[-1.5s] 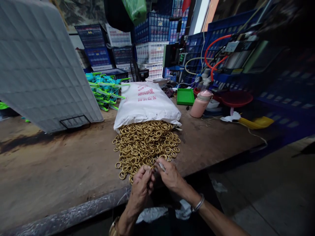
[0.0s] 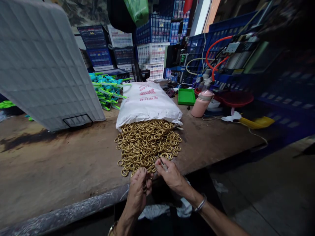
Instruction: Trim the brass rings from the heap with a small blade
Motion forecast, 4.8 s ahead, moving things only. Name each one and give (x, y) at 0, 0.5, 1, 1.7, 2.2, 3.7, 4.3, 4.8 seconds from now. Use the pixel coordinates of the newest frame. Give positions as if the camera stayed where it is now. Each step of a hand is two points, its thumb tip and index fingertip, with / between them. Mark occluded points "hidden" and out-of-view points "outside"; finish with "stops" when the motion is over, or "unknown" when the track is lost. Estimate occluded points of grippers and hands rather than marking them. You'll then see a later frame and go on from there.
small blade with white-wrapped handle: (163, 164) (160, 168) (158, 170) (160, 169) (158, 172) (158, 172) (160, 172) (156, 182)
bunch of brass rings: (146, 185) (149, 186) (147, 188) (149, 191) (153, 214) hidden hidden hidden
brass ring: (153, 170) (151, 177) (149, 177) (151, 180) hidden hidden hidden hidden
brass ring: hidden hidden hidden hidden hidden (148, 177) (152, 181) (150, 183)
left hand: (147, 168)/(148, 174) (149, 169)/(149, 175) (151, 170)/(151, 174) (154, 177)/(153, 179) (155, 200)/(157, 203) (153, 177)/(153, 181) (150, 180)/(151, 185) (149, 181)/(150, 185)
right hand: (155, 165)/(156, 169) (153, 166)/(155, 172) (150, 170)/(150, 171) (154, 167)/(159, 175) (155, 173)/(155, 175) (152, 171)/(155, 183) (154, 172)/(155, 180) (161, 187)/(154, 185)

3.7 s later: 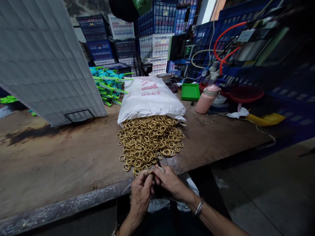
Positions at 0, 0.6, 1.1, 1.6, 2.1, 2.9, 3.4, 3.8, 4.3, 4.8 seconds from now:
small blade with white-wrapped handle: (160, 168) (162, 168) (158, 178) (158, 177) (159, 169) (161, 157) (163, 168) (163, 164) (162, 165) (157, 174)
brass ring: (150, 172) (154, 177) (152, 179) (151, 177) (154, 185) (150, 190) hidden hidden hidden hidden
left hand: (155, 173)/(155, 177) (152, 176)/(153, 181) (151, 177)/(152, 181) (152, 177)/(154, 183) (154, 186)/(158, 195) (152, 174)/(153, 179) (156, 170)/(156, 172) (156, 171)/(157, 174) (153, 171)/(154, 178) (151, 170)/(151, 174)
right hand: (154, 167)/(157, 178) (156, 168)/(157, 176) (162, 183)/(156, 181) (163, 182)/(156, 179) (167, 175)/(160, 170) (164, 158)/(161, 157) (158, 170)/(158, 173) (155, 165)/(158, 175) (154, 167)/(156, 173) (163, 178)/(155, 174)

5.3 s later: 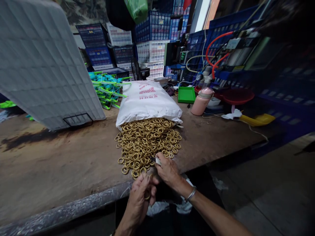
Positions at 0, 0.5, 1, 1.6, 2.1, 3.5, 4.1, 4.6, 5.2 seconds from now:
small blade with white-wrapped handle: (157, 161) (157, 158) (167, 161) (162, 166) (164, 166) (161, 159) (161, 157) (162, 157) (159, 160)
bunch of brass rings: (147, 195) (144, 189) hidden hidden hidden hidden hidden hidden hidden
brass ring: hidden hidden (156, 163) (155, 169) (155, 171) hidden hidden hidden hidden
brass ring: hidden hidden hidden hidden hidden hidden (153, 159) (155, 162) (154, 168)
left hand: (150, 174)/(153, 180) (147, 172)/(149, 174) (153, 169)/(154, 163) (156, 171)/(157, 174) (153, 171)/(155, 177) (149, 164)/(150, 165) (154, 161)/(156, 166) (152, 160)/(153, 168) (155, 167)/(155, 177)
right hand: (158, 162)/(156, 161) (157, 159)/(156, 161) (159, 161)/(161, 168) (155, 166)/(159, 173) (157, 165)/(157, 173) (162, 162)/(156, 159) (154, 156)/(157, 166) (156, 156)/(158, 163) (164, 166)/(158, 163)

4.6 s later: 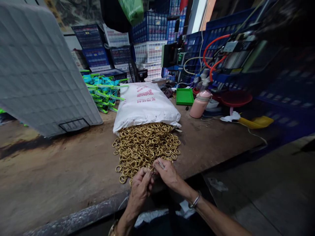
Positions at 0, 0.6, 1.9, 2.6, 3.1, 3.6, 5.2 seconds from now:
small blade with white-wrapped handle: (160, 165) (157, 167) (149, 159) (140, 161) (153, 166) (162, 179) hidden
brass ring: (153, 171) (153, 179) hidden hidden hidden hidden hidden
brass ring: hidden hidden hidden hidden (147, 174) (153, 182) (157, 189)
left hand: (150, 169)/(151, 177) (153, 178)/(154, 188) (144, 181)/(146, 190) (148, 185)/(150, 193) (143, 174)/(143, 171) (152, 180)/(153, 180) (159, 190)/(157, 198)
right hand: (155, 164)/(156, 171) (163, 173)/(157, 170) (153, 162)/(150, 161) (146, 162)/(143, 160) (149, 166)/(150, 171) (154, 180)/(159, 188) unknown

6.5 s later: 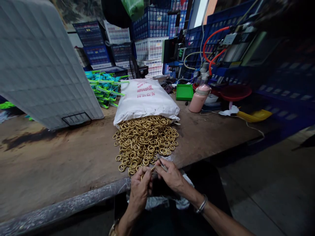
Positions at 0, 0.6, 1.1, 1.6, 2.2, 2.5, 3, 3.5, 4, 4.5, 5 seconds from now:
small blade with white-wrapped handle: (163, 165) (161, 164) (156, 172) (168, 159) (163, 153) (165, 155) (160, 167) (157, 171) (154, 171) (158, 167) (158, 166)
bunch of brass rings: hidden hidden hidden (150, 190) (145, 189) (144, 187) (142, 184) (144, 187) stops
brass ring: (153, 169) (154, 172) (149, 172) (154, 175) (151, 176) (149, 178) hidden hidden hidden hidden hidden
brass ring: hidden hidden hidden hidden hidden hidden (154, 167) (150, 169) (148, 172) stops
left hand: (152, 169)/(152, 174) (153, 171)/(155, 178) (151, 170)/(152, 177) (152, 173)/(156, 183) (151, 174)/(150, 171) (149, 173)/(148, 171) (145, 170)/(145, 169) (148, 172)/(149, 173) (149, 172)/(149, 173) (149, 171)/(150, 176) (149, 171)/(150, 175)
right hand: (155, 166)/(157, 172) (155, 163)/(156, 171) (162, 177)/(153, 172) (170, 162)/(165, 159) (166, 156)/(163, 153) (166, 157)/(163, 158) (157, 168)/(157, 171) (154, 172)/(154, 176) (157, 173)/(153, 175) (151, 165)/(154, 175) (150, 169)/(152, 172)

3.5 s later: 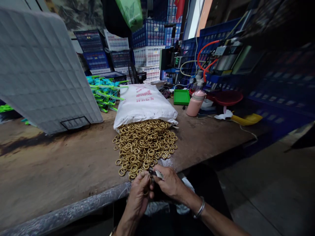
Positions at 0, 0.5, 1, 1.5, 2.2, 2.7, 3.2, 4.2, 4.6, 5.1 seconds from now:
bunch of brass rings: (146, 190) (146, 188) (147, 189) (148, 189) (146, 191) (146, 189) (150, 196) stops
brass ring: (151, 172) (149, 175) (151, 174) (150, 175) (150, 176) (150, 176) (152, 179) stops
left hand: (149, 175)/(150, 176) (150, 175)/(150, 176) (150, 174)/(152, 179) (150, 174)/(151, 178) (150, 175)/(152, 180) (149, 174)/(150, 180) (152, 179)/(154, 187) (151, 178)/(153, 187) stops
right hand: (155, 175)/(155, 179) (158, 176)/(154, 178) (152, 168)/(155, 179) (151, 172)/(153, 176) (152, 171)/(154, 177) (152, 170)/(153, 176) (152, 176)/(156, 182) (150, 177)/(154, 183) (153, 175)/(155, 182) (157, 179)/(154, 183)

